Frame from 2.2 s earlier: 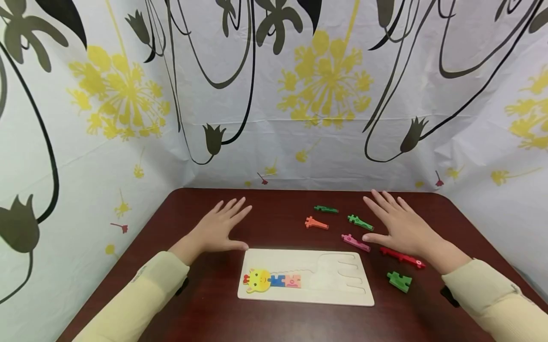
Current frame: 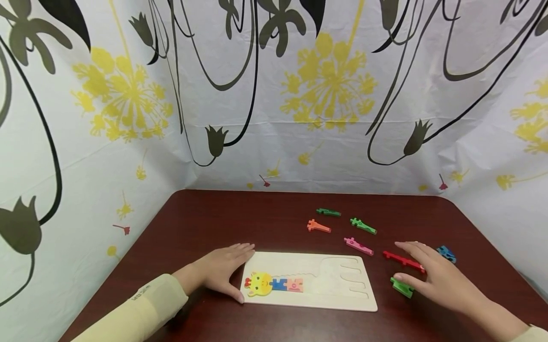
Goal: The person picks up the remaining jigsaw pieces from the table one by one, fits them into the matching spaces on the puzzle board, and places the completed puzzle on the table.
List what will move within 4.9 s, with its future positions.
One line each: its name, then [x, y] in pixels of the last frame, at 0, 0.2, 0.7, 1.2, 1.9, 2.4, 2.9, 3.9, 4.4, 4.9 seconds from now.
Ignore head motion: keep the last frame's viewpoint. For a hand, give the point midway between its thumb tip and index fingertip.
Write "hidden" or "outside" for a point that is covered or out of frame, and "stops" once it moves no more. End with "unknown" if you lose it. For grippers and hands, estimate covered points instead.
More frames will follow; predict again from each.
wide light green jigsaw piece: [402, 287] [402, 287] [402, 287] [402, 287] [402, 287] [402, 287] [404, 286] [402, 275] [390, 265] [373, 261]
right hand: [399, 262] [402, 264] [409, 273] [415, 281] [413, 288] [411, 290] [412, 291] [410, 277] [399, 267] [383, 263]

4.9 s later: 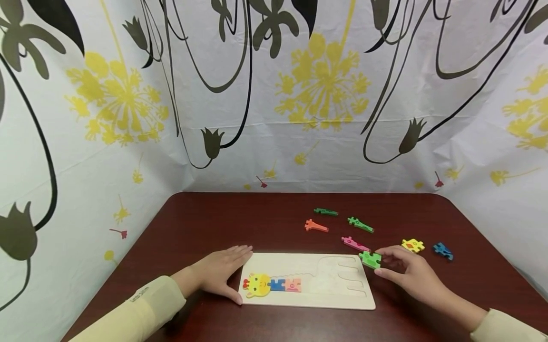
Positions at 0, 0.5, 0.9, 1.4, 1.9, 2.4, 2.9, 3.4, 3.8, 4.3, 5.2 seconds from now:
wide light green jigsaw piece: [370, 259] [352, 260] [341, 261] [329, 264] [321, 272] [315, 277] [311, 280] [309, 283] stops
right hand: [380, 261] [362, 263] [351, 265] [339, 268] [330, 273] [324, 278] [319, 283] [318, 285] stops

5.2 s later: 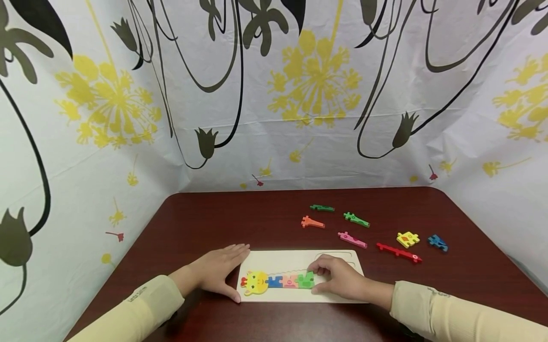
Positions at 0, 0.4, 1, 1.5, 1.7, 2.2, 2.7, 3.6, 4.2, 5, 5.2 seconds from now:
right hand: [314, 282] [314, 282] [315, 279] [318, 268] [322, 264] [339, 248] [361, 241] [393, 238] [410, 243] [421, 251] [422, 253]

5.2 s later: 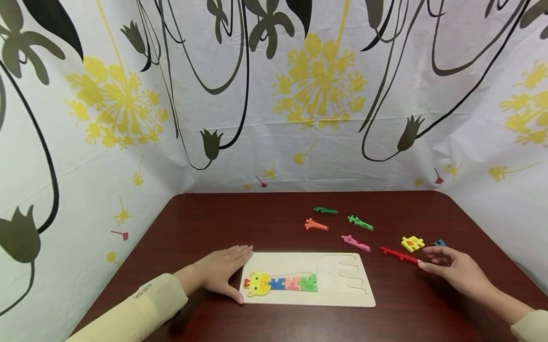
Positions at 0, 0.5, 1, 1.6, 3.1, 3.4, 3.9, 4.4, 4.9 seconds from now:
long red jigsaw piece: [402, 256] [402, 256] [402, 256] [406, 261] [409, 258] [411, 255] [404, 248] [393, 242] [376, 237]
right hand: [427, 257] [424, 259] [424, 261] [422, 263] [424, 261] [426, 260] [421, 254] [409, 246] [393, 241]

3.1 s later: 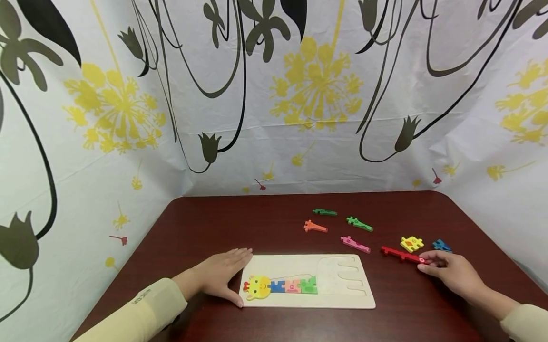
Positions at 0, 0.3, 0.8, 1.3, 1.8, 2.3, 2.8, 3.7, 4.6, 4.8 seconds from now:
long red jigsaw piece: [404, 256] [406, 252] [401, 246] [391, 239] [375, 235] [361, 234] [345, 235] [320, 240] [304, 248] [301, 253]
right hand: [424, 261] [425, 260] [421, 254] [408, 246] [392, 241] [378, 239] [363, 240] [338, 246] [321, 253] [319, 257]

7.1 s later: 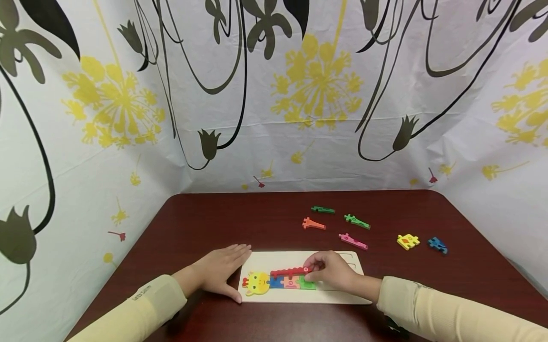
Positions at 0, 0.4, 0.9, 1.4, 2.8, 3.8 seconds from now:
right hand: [309, 274] [308, 275] [308, 276] [308, 276] [308, 275] [317, 260]

